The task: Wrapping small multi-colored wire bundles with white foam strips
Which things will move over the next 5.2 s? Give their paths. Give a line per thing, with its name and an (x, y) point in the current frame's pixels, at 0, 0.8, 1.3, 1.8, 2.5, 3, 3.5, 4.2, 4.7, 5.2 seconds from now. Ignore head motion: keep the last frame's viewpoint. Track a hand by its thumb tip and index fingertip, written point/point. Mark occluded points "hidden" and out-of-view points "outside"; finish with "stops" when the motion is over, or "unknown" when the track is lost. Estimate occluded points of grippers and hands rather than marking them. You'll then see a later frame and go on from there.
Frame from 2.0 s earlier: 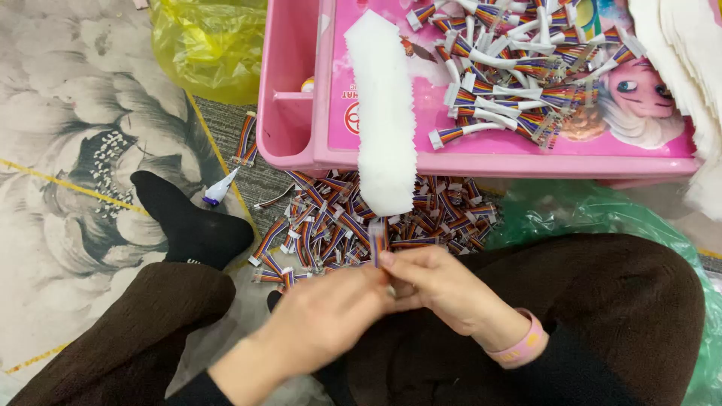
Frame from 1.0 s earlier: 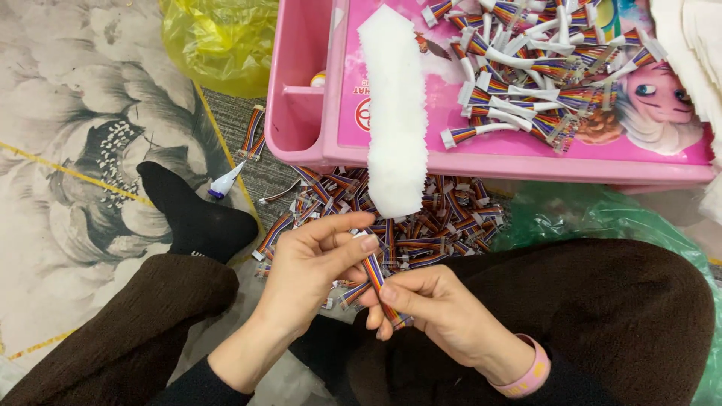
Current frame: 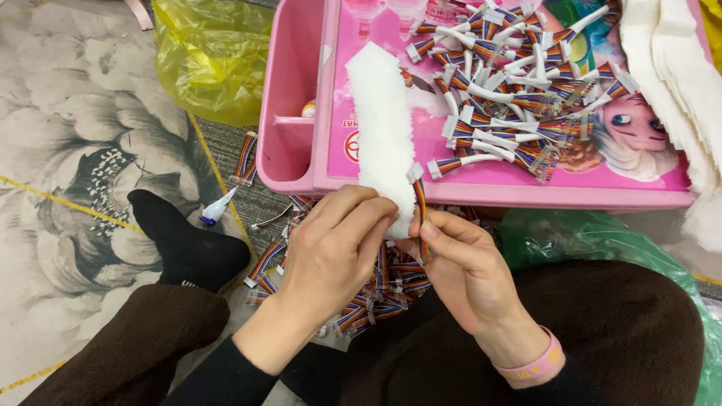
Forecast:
multi-colored wire bundle: (422, 212) (427, 211) (432, 223) (431, 276) (409, 275) (397, 280) (383, 334) (403, 331) (395, 330) (396, 322)
small white foam piece: hidden hidden (401, 264) (389, 276) (402, 286) (397, 285) (386, 316) (405, 329) (400, 330) (397, 323)
left hand: (384, 221)/(390, 207) (384, 230)/(389, 214) (387, 292)/(379, 284) (396, 300)/(384, 225) (410, 286)/(402, 291) (403, 273)/(393, 284) (378, 354)/(393, 338) (390, 347)/(393, 336) (384, 333)/(382, 327) (388, 326)/(383, 322)
right hand: (431, 228)/(410, 220) (438, 224)/(421, 222) (443, 239)/(421, 227) (444, 293)/(424, 294) (418, 301)/(403, 278) (411, 313)/(408, 300) (422, 349)/(418, 344) (424, 337)/(417, 331) (412, 345)/(402, 322) (414, 328)/(405, 313)

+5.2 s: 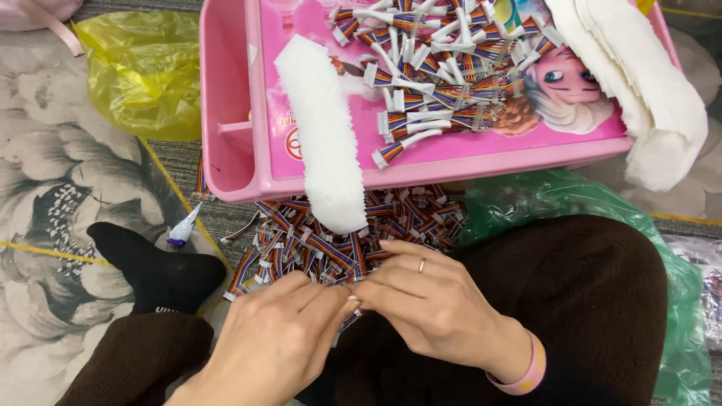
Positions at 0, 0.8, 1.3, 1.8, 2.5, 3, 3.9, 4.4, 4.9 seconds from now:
multi-colored wire bundle: hidden hidden (367, 287) (357, 288) (364, 265) (394, 206) (385, 206) (393, 198) (417, 247)
small white foam piece: hidden hidden hidden hidden hidden hidden hidden (370, 298) (354, 275)
left hand: (346, 305)/(341, 302) (366, 231)/(338, 228) (342, 269)/(344, 262) (338, 276)/(341, 255) (347, 294)/(350, 274) (341, 225)/(338, 204) (342, 229)/(332, 207) (359, 304)/(360, 295) (350, 281)/(325, 268)
right hand: (370, 302)/(357, 289) (445, 220)/(435, 205) (374, 283)/(357, 304) (361, 293)/(350, 314) (394, 282)/(386, 282) (408, 214)/(389, 219) (398, 212)/(380, 216) (410, 216)/(395, 212) (428, 262)/(409, 264)

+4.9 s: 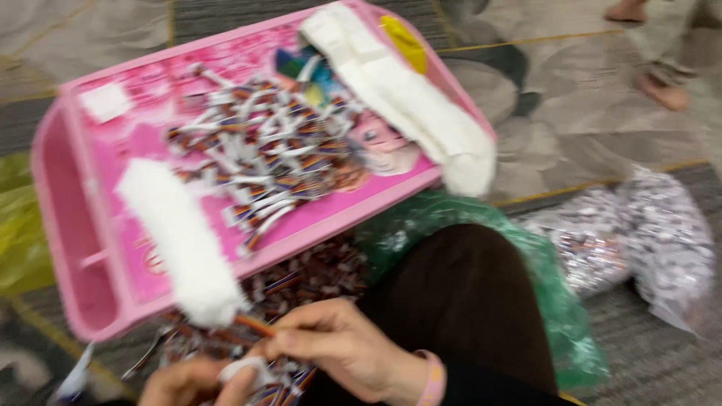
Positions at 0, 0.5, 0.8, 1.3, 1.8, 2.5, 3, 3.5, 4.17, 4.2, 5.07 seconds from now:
multi-colored wire bundle: (271, 333) (269, 331) (249, 356) (241, 360) (239, 354) (237, 405) outside outside outside outside hidden
small white foam piece: (245, 371) (252, 377) (248, 371) (244, 378) (239, 371) (243, 382) outside outside outside outside hidden
pile of unwrapped wire bundles: (271, 307) (271, 307) (271, 307) (271, 307) (271, 307) (271, 307) (271, 307) (271, 307) (271, 307) (271, 307) (249, 342)
left hand: (242, 379)/(210, 377) (234, 387)/(236, 384) (247, 365)/(241, 370) (243, 369)/(238, 376) (242, 365)/(232, 370) outside/(258, 395) outside outside outside/(225, 402) outside/(222, 403) (152, 344)/(132, 347)
right hand: (284, 344)/(268, 352) (279, 344)/(265, 349) (267, 371)/(249, 353) (265, 372)/(248, 355) (265, 376)/(245, 360) (269, 398)/(259, 398) outside/(263, 398) outside outside/(242, 402) outside/(236, 398) (310, 248)/(296, 244)

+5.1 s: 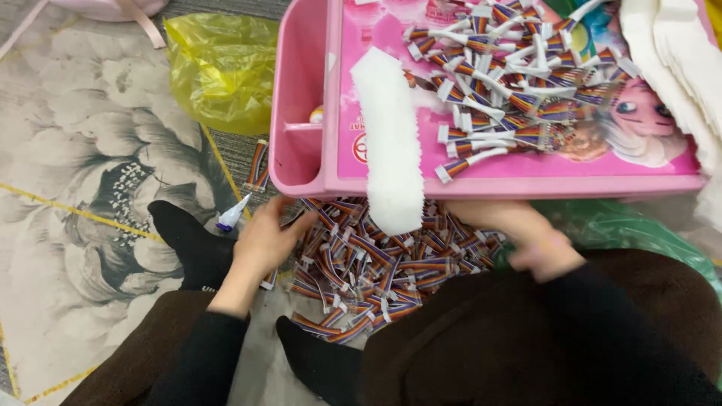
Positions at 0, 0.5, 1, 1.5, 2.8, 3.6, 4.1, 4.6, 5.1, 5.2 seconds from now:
pile of unwrapped wire bundles: (378, 262) (388, 278) (408, 289) (442, 279) stops
multi-colored wire bundle: hidden hidden hidden (378, 280) (425, 329) (440, 221) (449, 218) (441, 220) (461, 223) (461, 227)
left hand: (319, 223)/(298, 218) (365, 287)/(352, 252) (377, 294)/(389, 248) (367, 258)/(375, 237) (415, 334)/(427, 332) (405, 221)/(405, 205) (402, 224)/(399, 206) (407, 222)/(412, 208) (415, 237)/(414, 220) (412, 236)/(414, 222)
right hand: (459, 205)/(443, 195) (407, 259)/(417, 259) (445, 269)/(441, 254) (444, 309)/(433, 283) (434, 342)/(415, 353) (451, 236)/(430, 227) (458, 231)/(441, 224) (449, 235)/(432, 221) (468, 233)/(450, 231) (468, 236)/(450, 232)

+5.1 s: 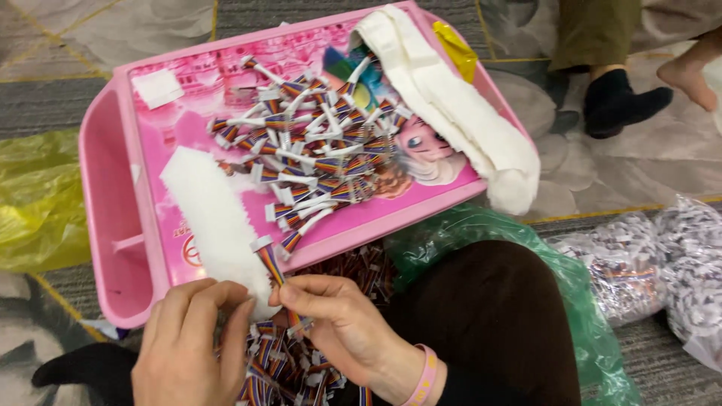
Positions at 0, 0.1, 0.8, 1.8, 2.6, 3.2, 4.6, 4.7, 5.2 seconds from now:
multi-colored wire bundle: (281, 284) (281, 288) (287, 273) (293, 339) (258, 357) (252, 396) (268, 376) (243, 302) hidden
small white foam piece: hidden hidden hidden (256, 381) (253, 370) (253, 381) (269, 375) (239, 303) hidden
multi-colored wire bundle: (365, 396) (365, 396) (365, 396) (365, 396) (365, 396) (365, 396) (365, 396) (365, 396) (337, 372)
left hand: (245, 312)/(237, 296) (244, 311)/(240, 297) (239, 310)/(234, 295) (249, 398)/(230, 341) (257, 367)/(254, 376) outside/(264, 403) (248, 394)/(240, 387) (223, 321)/(225, 309) (251, 372)/(265, 347)
right hand: (288, 292)/(273, 295) (288, 295)/(274, 297) (297, 282)/(280, 279) (302, 350)/(284, 360) (290, 380)/(272, 357) (287, 403)/(273, 398) (318, 365)/(301, 358) (341, 351)/(324, 340) (346, 383)/(346, 380)

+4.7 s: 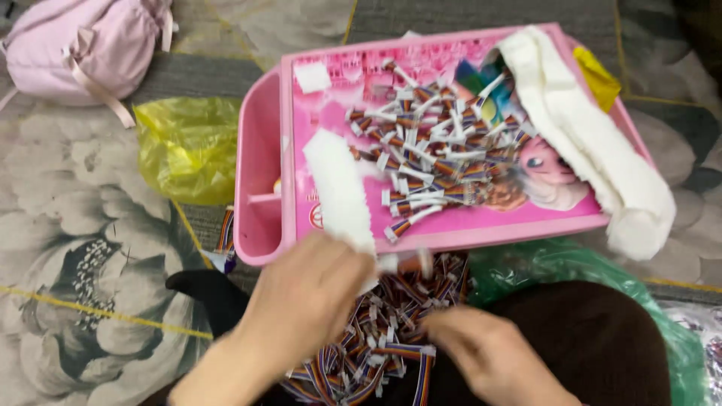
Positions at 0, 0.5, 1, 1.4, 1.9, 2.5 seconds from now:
multi-colored wire bundle: (424, 378) (414, 357) (405, 337) (424, 321) (415, 378) (391, 278)
left hand: (370, 275)/(375, 265) (380, 327)/(396, 309) (395, 340)/(410, 324) (404, 374)/(419, 354) (412, 385)/(418, 380) (363, 272)/(364, 264)
right hand: (441, 346)/(425, 330) (434, 380)/(434, 377) (415, 355)/(401, 360) (427, 333)/(402, 328) (424, 392)/(414, 396) (400, 286)/(382, 274)

